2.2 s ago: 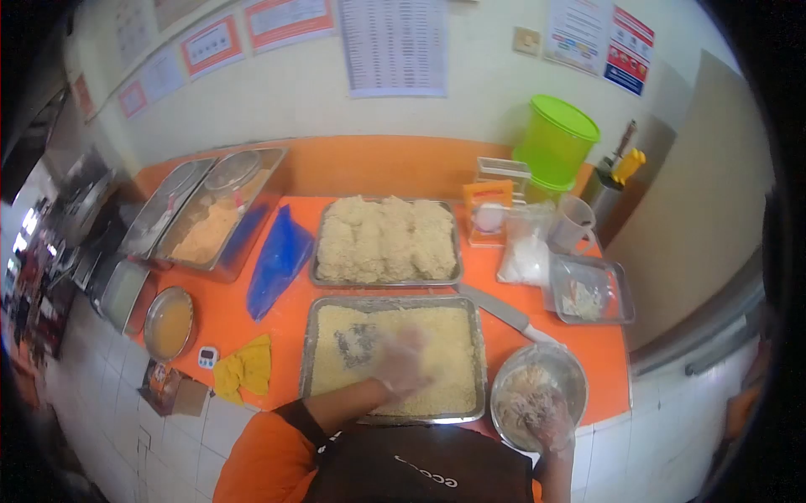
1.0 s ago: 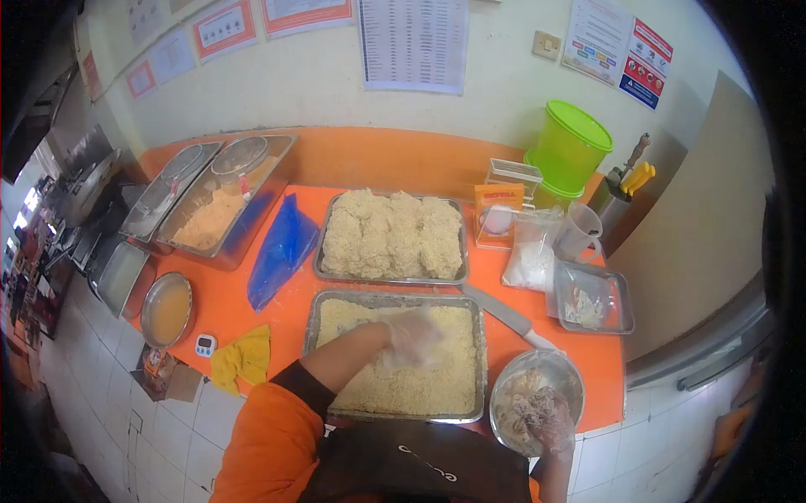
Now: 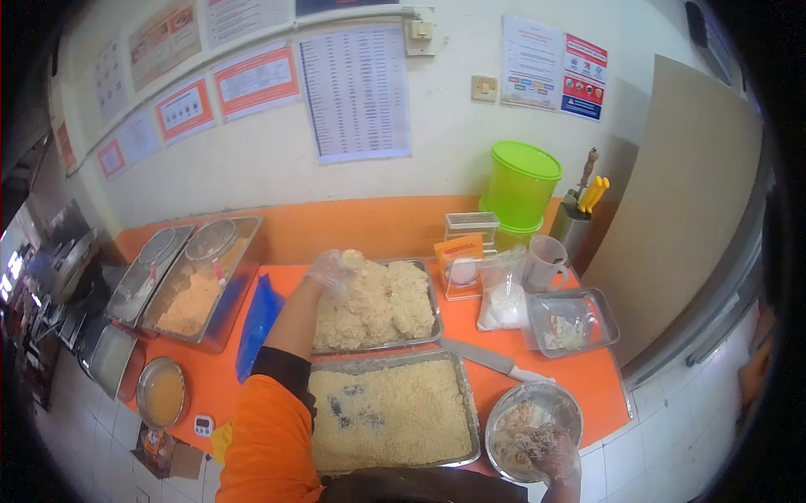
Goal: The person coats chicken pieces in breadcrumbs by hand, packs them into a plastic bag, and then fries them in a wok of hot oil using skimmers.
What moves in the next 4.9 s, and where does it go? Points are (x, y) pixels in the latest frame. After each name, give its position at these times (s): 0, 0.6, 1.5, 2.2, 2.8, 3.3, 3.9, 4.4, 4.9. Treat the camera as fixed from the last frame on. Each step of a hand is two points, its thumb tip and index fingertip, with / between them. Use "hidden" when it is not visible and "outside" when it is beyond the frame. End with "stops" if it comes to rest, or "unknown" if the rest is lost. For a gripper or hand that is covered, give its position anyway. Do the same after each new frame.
chicken piece: hidden (524, 417) (520, 431) (515, 440) (524, 401) (413, 411) (413, 411) (377, 414) (382, 413)
left hand: (353, 273)/(350, 257) (358, 268)/(353, 250) (319, 421)/(309, 418) (306, 420)/(310, 424) (306, 409)/(299, 404) (299, 406)/(298, 405) (347, 433)/(334, 403) (380, 400)/(375, 377) (367, 426)/(365, 414)
right hand: (523, 449)/(529, 436) (550, 431)/(554, 434) (525, 441)/(528, 431) (504, 444)/(507, 437) (528, 408)/(523, 396) (452, 440)/(444, 433) (525, 435)/(525, 413) (531, 440)/(534, 420) (527, 444)/(528, 424)

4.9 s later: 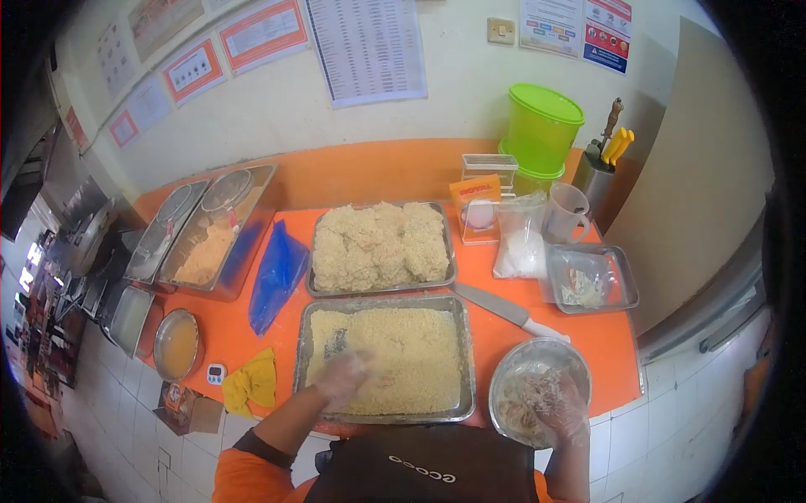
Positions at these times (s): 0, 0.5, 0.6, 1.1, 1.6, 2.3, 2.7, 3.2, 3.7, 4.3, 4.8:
chicken piece: (384, 361) (384, 361) (393, 353) (390, 356) (389, 363) (388, 363) (388, 363) (388, 363) (388, 363) (388, 363) (386, 342)
left hand: (372, 371)/(371, 359) (416, 333)/(393, 298) (419, 341)/(401, 310) (411, 334)/(402, 313) (407, 363)/(397, 357) (370, 365)/(367, 343) (379, 351)/(379, 330) (375, 375)/(376, 353) (423, 333)/(408, 295) (396, 330)/(391, 310) (398, 347)/(397, 333)

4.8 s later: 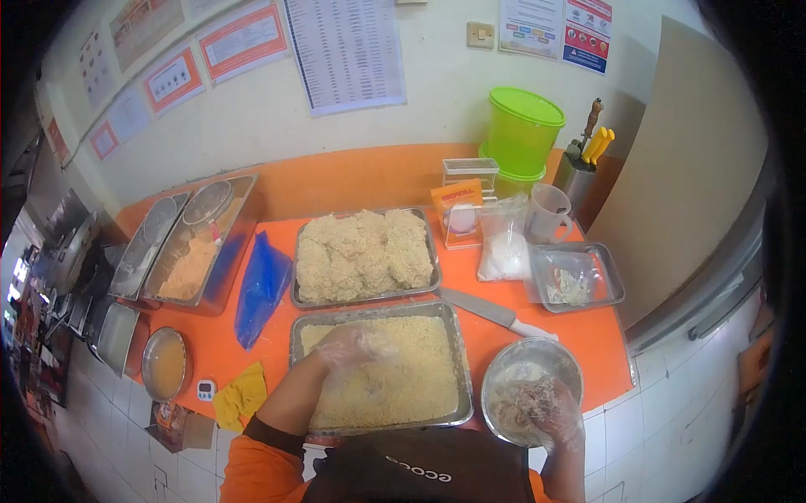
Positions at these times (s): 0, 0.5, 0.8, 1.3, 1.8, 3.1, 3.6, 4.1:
metal tray of breadcrumbs: (380, 368) (380, 368) (380, 368) (380, 368) (380, 368) (379, 366) (365, 370) (360, 368)
chicken piece: (375, 351) (362, 222) (368, 233) (365, 239) (365, 239) (365, 239) hidden hidden
chicken piece: (511, 412) (511, 412) (511, 412) (511, 412) (516, 405) (457, 351) (359, 368) (359, 368)
left hand: (388, 356)/(386, 341) (363, 200)/(363, 199) (387, 237)/(378, 228) (322, 322)/(313, 313) (288, 354)/(281, 361) (312, 359)/(286, 343) (290, 371)/(278, 353) (342, 376)/(339, 355)
right hand: (526, 407)/(531, 391) (534, 407)/(533, 389) (533, 407)/(537, 391) (560, 395)/(565, 390) (521, 410)/(529, 407) (463, 368)/(454, 352) (491, 395)/(493, 371) (507, 402)/(510, 382)

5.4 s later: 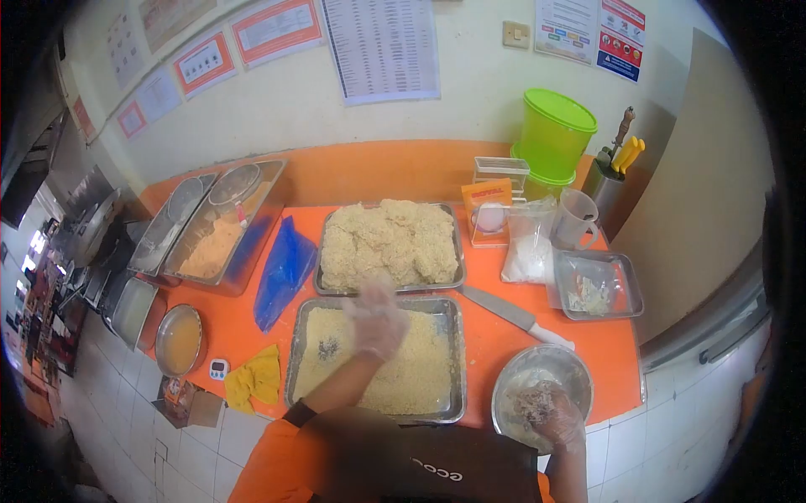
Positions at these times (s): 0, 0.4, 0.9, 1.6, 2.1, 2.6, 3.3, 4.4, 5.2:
chicken piece: (383, 355) (389, 355) (386, 356) (394, 368) (385, 364) (394, 353) (393, 361) (430, 216) (425, 232)
left hand: (405, 320)/(386, 284) (418, 350)/(406, 311) (400, 348)/(392, 337) (374, 364)/(348, 351) (384, 354)/(385, 333) (422, 333)/(400, 296) (379, 334)/(370, 306) (428, 206)/(433, 194) (442, 192)/(436, 174)
right hand: (527, 419)/(537, 391) (526, 416)/(531, 391) (534, 418)/(537, 399) (529, 416)/(532, 395) (526, 416)/(531, 394) (527, 415)/(528, 397) (529, 422)/(527, 404) (539, 417)/(540, 403) (537, 418)/(539, 406)

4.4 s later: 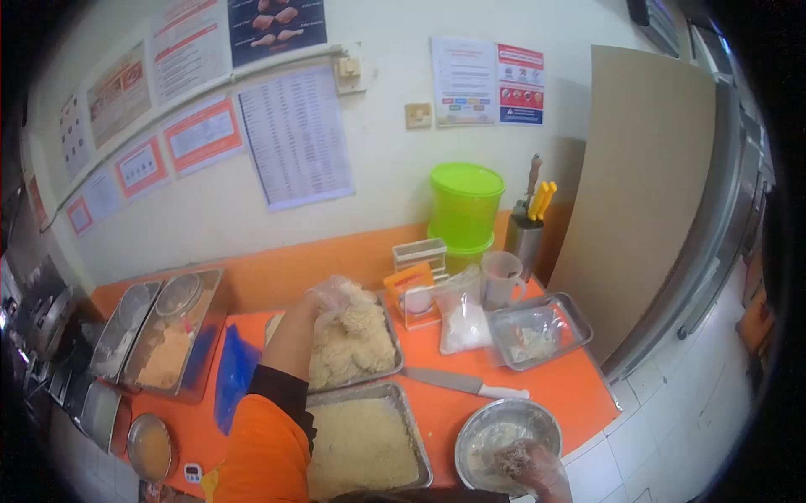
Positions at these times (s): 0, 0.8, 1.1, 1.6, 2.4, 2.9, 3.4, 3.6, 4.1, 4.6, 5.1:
clear plastic bag with flour residue: (531, 338) (531, 338) (531, 338) (531, 338) (526, 336) (537, 310) (534, 334) (537, 332) (547, 326) (562, 319) (513, 318)
left hand: (353, 306)/(357, 293) (364, 289)/(356, 273) (307, 356)/(304, 327) (279, 451)/(254, 437) (289, 455)/(259, 442) (289, 451)/(261, 439) (290, 455)/(263, 439) (294, 457)/(265, 439) (292, 453)/(260, 438) (244, 408)/(210, 411) (213, 395)/(218, 391)
right hand: (504, 466)/(502, 453) (505, 466)/(504, 455) (514, 459)/(516, 439) (513, 444)/(499, 432) (495, 363)/(508, 336) (540, 329)/(547, 326) (537, 324)/(544, 310) (529, 334)/(535, 311) (537, 334)/(542, 324) (554, 305)/(560, 301) (498, 307)/(493, 304)

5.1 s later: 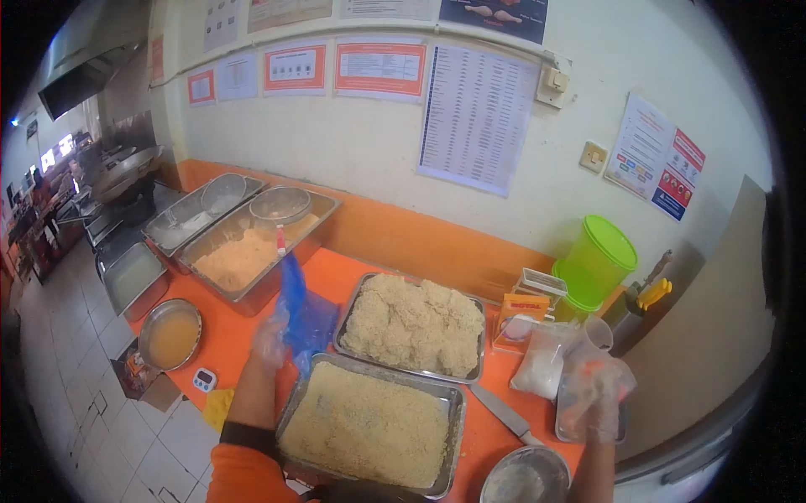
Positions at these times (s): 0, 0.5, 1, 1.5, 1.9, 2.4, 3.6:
blue plastic bag: (304, 317) (312, 427) (344, 466) (363, 473) (366, 464) (400, 466) (191, 456)
clear plastic bag with flour residue: (592, 387) (348, 422) (355, 484) (382, 491) (388, 484) (401, 484) (186, 468)
left hand: (277, 321)/(284, 318) (300, 433)/(317, 418) (360, 487)/(376, 472) (371, 494)/(385, 480) (377, 484)/(391, 470) (404, 492)/(417, 479) (187, 481)/(186, 471)
right hand: (602, 374)/(597, 369) (345, 423)/(337, 414) (342, 502)/(337, 485) (382, 499)/(365, 477) (421, 502)/(399, 489) (396, 495)/(390, 473) (184, 491)/(178, 456)

